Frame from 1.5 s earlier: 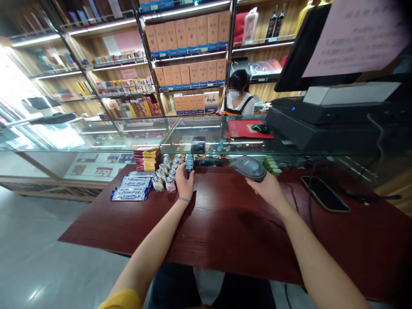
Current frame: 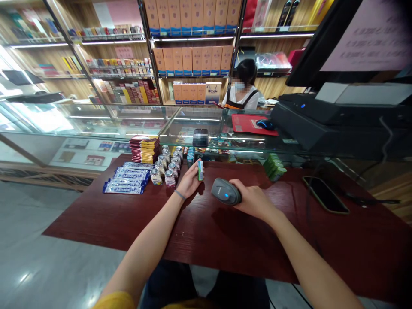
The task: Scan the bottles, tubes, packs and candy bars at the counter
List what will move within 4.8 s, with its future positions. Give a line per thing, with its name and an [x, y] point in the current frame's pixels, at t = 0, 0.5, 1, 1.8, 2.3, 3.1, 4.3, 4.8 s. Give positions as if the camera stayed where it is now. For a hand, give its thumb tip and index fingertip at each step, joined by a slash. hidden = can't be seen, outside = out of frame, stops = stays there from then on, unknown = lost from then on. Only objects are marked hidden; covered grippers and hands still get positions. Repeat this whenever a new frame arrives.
gray handheld barcode scanner: [252, 173] [270, 166] [291, 159] [326, 163] [322, 162] [241, 174] [240, 176] [229, 191]
green candy tube with blue cap: [200, 170] [202, 169] [235, 167] [263, 159] [262, 160] hidden hidden hidden
green candy tube with blue cap: [190, 160] [190, 160] [190, 160] [190, 160] [190, 160] [190, 160] [202, 167] [203, 171]
left hand: [199, 166]/[202, 159] [201, 167]/[201, 160] [237, 169]/[235, 163] [264, 160]/[263, 156] [261, 161]/[260, 158] [196, 165]/[194, 162] [201, 166]/[198, 158] [204, 166]/[203, 157]

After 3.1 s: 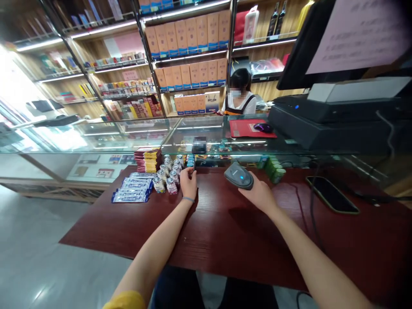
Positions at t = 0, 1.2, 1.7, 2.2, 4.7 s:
gray handheld barcode scanner: [239, 177] [238, 179] [228, 195] [246, 173] [251, 171]
green candy tube with blue cap: [190, 167] [202, 173] [204, 176] [205, 176] hidden
left hand: [195, 171]/[194, 168] [200, 172]/[197, 164] [202, 172]/[201, 163] [207, 174]/[203, 171] [195, 170]/[189, 160]
right hand: [240, 187]/[241, 177] [239, 188]/[241, 179] [236, 202]/[233, 193] [246, 183]/[250, 173] [245, 180]/[249, 173]

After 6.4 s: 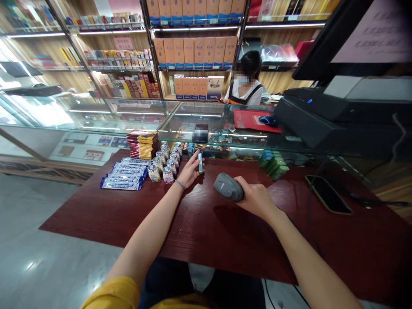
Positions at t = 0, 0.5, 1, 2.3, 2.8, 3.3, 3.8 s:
gray handheld barcode scanner: hidden [240, 174] [291, 158] hidden hidden [301, 159] [253, 171]
green candy tube with blue cap: [200, 163] [201, 161] [230, 168] [271, 160] [270, 162] hidden hidden
left hand: [200, 159]/[199, 151] [200, 160]/[195, 150] [230, 170]/[226, 163] [267, 164]/[266, 159] [260, 166]/[256, 154] [204, 157]/[200, 149] [197, 160]/[191, 146]

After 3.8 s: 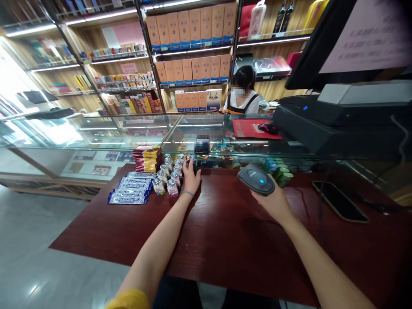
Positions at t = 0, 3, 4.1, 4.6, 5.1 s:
gray handheld barcode scanner: [256, 180] [308, 166] [332, 167] [331, 167] hidden
green candy tube with blue cap: [191, 163] [239, 171] [274, 173] [275, 174] hidden
left hand: [200, 170]/[194, 158] [242, 170]/[235, 164] [276, 177]/[271, 171] [273, 179]/[269, 172] [228, 168]/[223, 162]
right hand: [251, 190]/[255, 182] [297, 175]/[300, 173] [317, 174]/[323, 177] [315, 173]/[320, 178] unknown

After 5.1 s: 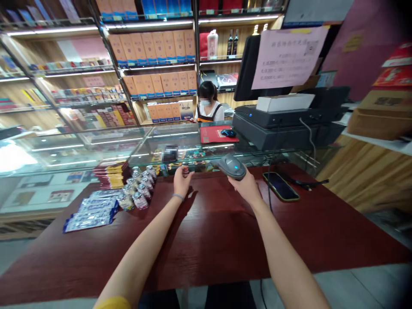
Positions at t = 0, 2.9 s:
green candy tube with blue cap: [164, 170] [168, 187]
left hand: [193, 173]/[188, 168] [166, 179]/[169, 181]

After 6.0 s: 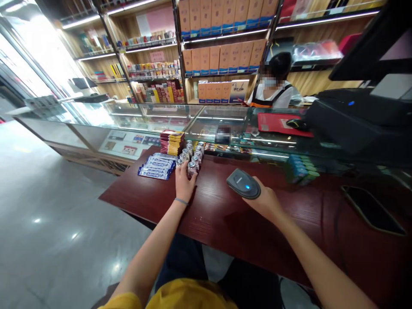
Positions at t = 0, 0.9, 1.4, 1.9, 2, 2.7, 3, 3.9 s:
gray handheld barcode scanner: [243, 185] [236, 196] [235, 198] [245, 188] [251, 184] [328, 166] [343, 166] [339, 165]
small clear bottle of pink candy: [192, 170] [202, 174] [203, 176] [202, 179] [204, 177] [270, 163] [281, 162] [287, 160]
left hand: [195, 174]/[189, 162] [199, 171]/[196, 159] [203, 174]/[203, 166] [201, 175]/[201, 172] [204, 175]/[203, 171] [272, 168]/[265, 160] [281, 166]/[277, 159] [282, 169]/[276, 159]
right hand: [243, 194]/[246, 184] [242, 203]/[238, 187] [243, 203]/[240, 193] [248, 196]/[248, 185] [251, 192]/[254, 182] [315, 175]/[328, 170] [328, 174]/[340, 169] [323, 173]/[335, 169]

